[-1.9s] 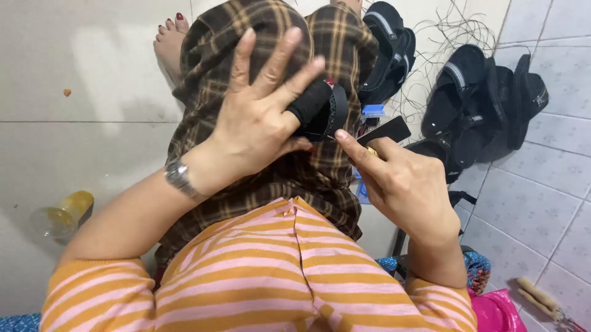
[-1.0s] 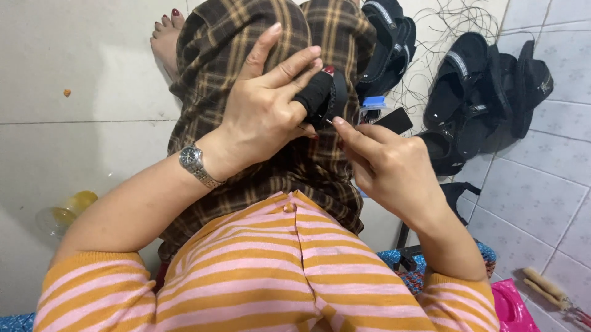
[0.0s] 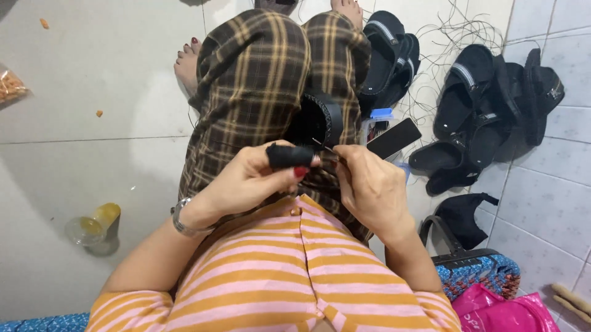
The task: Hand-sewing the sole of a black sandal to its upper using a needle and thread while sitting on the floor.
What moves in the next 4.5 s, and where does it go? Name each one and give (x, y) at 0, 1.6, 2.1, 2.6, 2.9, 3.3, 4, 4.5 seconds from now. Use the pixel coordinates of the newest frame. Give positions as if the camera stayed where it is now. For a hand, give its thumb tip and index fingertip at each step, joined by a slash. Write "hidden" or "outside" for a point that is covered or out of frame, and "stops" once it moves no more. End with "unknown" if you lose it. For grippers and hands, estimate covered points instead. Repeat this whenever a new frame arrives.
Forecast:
wooden-handled sewing awl: (334, 152) (346, 168) (380, 170) (349, 161) (349, 160) (350, 158) (351, 155) (341, 151)
black thread: (316, 153) (308, 159) (327, 161) (315, 147) (301, 187) (255, 136) (318, 147) (317, 154)
left hand: (305, 173)/(312, 165) (263, 154)/(267, 126) (281, 155)/(285, 146) (308, 134)/(286, 147) (309, 169)/(286, 176) (166, 101)/(115, 73) (307, 147)/(315, 110) (305, 141)/(312, 110)
right hand: (339, 160)/(335, 148) (371, 173)/(367, 168) (374, 158)/(385, 141) (323, 155)/(325, 159) (316, 247)/(289, 244) (351, 169)/(330, 144) (360, 179)/(339, 142) (345, 163)/(328, 141)

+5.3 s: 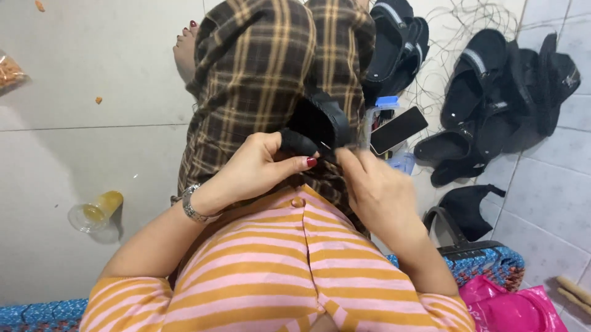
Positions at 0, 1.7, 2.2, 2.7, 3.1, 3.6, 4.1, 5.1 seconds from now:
black sandal: (319, 124) (319, 124) (319, 124) (306, 85) (315, 115) (315, 115) (315, 115) (332, 126)
wooden-handled sewing awl: (340, 154) (341, 182) (572, 167) (339, 143) (351, 160) (352, 161) (358, 155) (356, 159)
black thread: (321, 155) (311, 180) (288, 131) (319, 133) (317, 160) (313, 151) (190, 117) (322, 152)
left hand: (312, 166)/(317, 153) (300, 179)/(297, 167) (116, 94)/(97, 89) (318, 142)/(309, 132) (306, 166)/(281, 171) (303, 122)/(295, 136) (71, 69)/(57, 90) (316, 144)/(320, 121)
right hand: (349, 168)/(335, 151) (333, 180)/(325, 169) (553, 149)/(585, 153) (327, 118)/(324, 91) (324, 154)/(330, 161) (328, 155)/(327, 161) (360, 171)/(343, 141) (366, 177)/(346, 151)

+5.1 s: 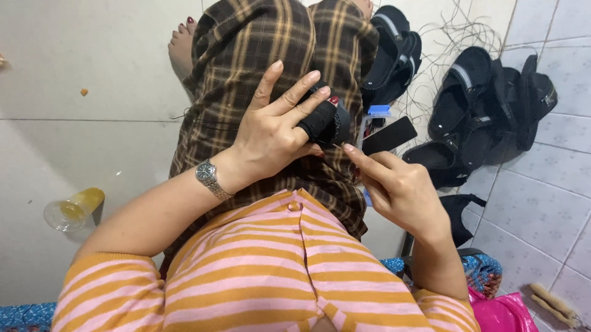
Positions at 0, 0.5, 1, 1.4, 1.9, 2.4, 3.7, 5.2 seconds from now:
black sandal: (334, 122) (330, 112) (319, 112) (319, 112) (324, 110) (326, 112) (315, 112) (315, 112)
wooden-handled sewing awl: (356, 156) (351, 147) (336, 150) (360, 169) (372, 180) (368, 188) (536, 198) (358, 155)
black thread: (321, 148) (320, 148) (319, 149) (329, 154) (333, 161) (331, 160) (170, 87) (275, 136)
left hand: (316, 140)/(321, 116) (317, 132)/(317, 104) (299, 163)/(309, 152) (311, 171)/(317, 148) (317, 150)/(321, 121) (320, 150)/(323, 128) (56, 59)/(10, 7) (212, 86)/(145, 20)
right hand: (365, 175)/(347, 148) (345, 162)/(333, 138) (341, 158)/(335, 144) (378, 193)/(355, 162) (339, 180)/(346, 171) (338, 188)/(341, 188) (581, 204)/(573, 201) (357, 165)/(338, 140)

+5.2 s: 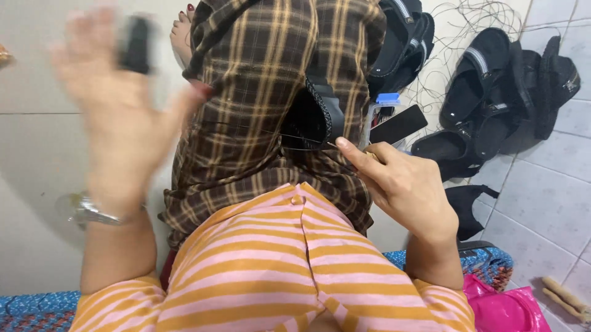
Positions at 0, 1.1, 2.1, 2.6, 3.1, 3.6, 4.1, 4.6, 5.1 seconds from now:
black sandal: (316, 114) (333, 116) (324, 119) (319, 116) (323, 112) (319, 112) stops
wooden-handled sewing awl: (362, 154) (356, 152) (363, 172) (370, 183) (390, 173) (319, 180) (467, 142) (361, 184) (355, 149)
black thread: (277, 136) (315, 147) (326, 157) (330, 166) (340, 165) (314, 169) (305, 138) (323, 163) (318, 152)
left hand: (212, 86)/(144, 20) (323, 139)/(326, 109) (313, 177)/(321, 155) (317, 157)/(319, 135) (326, 156)/(323, 117) (299, 171)/(309, 122) (260, 137)/(277, 119) (307, 156)/(309, 148) (311, 164)/(299, 135)
right hand: (362, 165)/(341, 140) (359, 167)/(341, 143) (385, 187)/(352, 157) (339, 185)/(343, 181) (369, 174)/(368, 177) (311, 165)/(303, 156) (447, 143)/(462, 121) (338, 171)/(336, 174) (321, 138)/(335, 116)

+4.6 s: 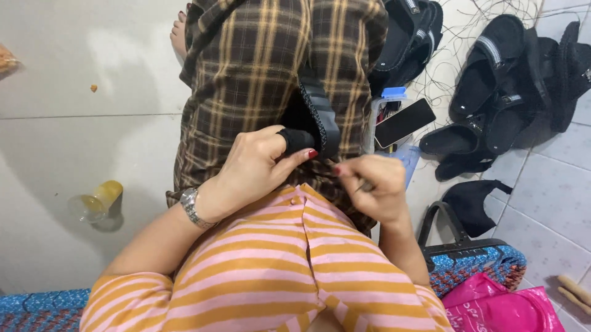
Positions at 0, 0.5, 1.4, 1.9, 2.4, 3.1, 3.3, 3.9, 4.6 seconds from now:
black sandal: (312, 113) (316, 110) (318, 105) (322, 109) (328, 112) (319, 101) stops
wooden-handled sewing awl: (362, 182) (356, 147) (369, 157) (365, 158) (363, 160) (348, 147) (346, 147) (344, 148) (373, 178)
black thread: (323, 160) (317, 150) (283, 129) (281, 131) (282, 125) (307, 143) (164, 135) (324, 157) (333, 160)
left hand: (307, 154)/(308, 146) (311, 161)/(298, 132) (80, 88)/(52, 89) (315, 160)/(314, 103) (316, 142)/(321, 115) (267, 160)/(261, 150) (85, 142)/(61, 142) (307, 168)/(318, 156) (308, 150)/(317, 112)
right hand: (339, 168)/(337, 172) (320, 135)/(335, 112) (368, 170)/(353, 141) (365, 172)/(340, 140) (367, 177)/(348, 148) (355, 163)/(345, 144) (349, 162)/(348, 150) (350, 158)/(342, 143) (353, 186)/(357, 156)

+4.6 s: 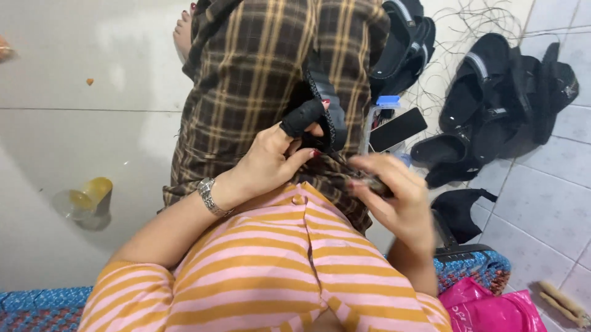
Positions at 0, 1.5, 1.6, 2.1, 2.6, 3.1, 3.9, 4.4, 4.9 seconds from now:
wooden-handled sewing awl: (373, 183) (556, 206) (546, 201) (359, 164) (361, 159) (364, 154) (360, 154) (349, 161) (349, 160)
black thread: (334, 164) (169, 100) (181, 109) (325, 154) (312, 182) (288, 136) (293, 105) (316, 150) (330, 157)
left hand: (309, 154)/(319, 116) (48, 60)/(40, 63) (137, 71)/(108, 57) (315, 139)/(305, 141) (309, 163)/(289, 166) (269, 142)/(250, 67) (327, 141)/(319, 114) (306, 177)/(303, 150) (318, 167)/(323, 157)
right hand: (353, 190)/(357, 160) outside (561, 183)/outside (331, 152)/(336, 160) (339, 236)/(303, 239) (365, 166)/(341, 141) (365, 173)/(343, 141) (350, 178)/(344, 158) (356, 175)/(344, 157)

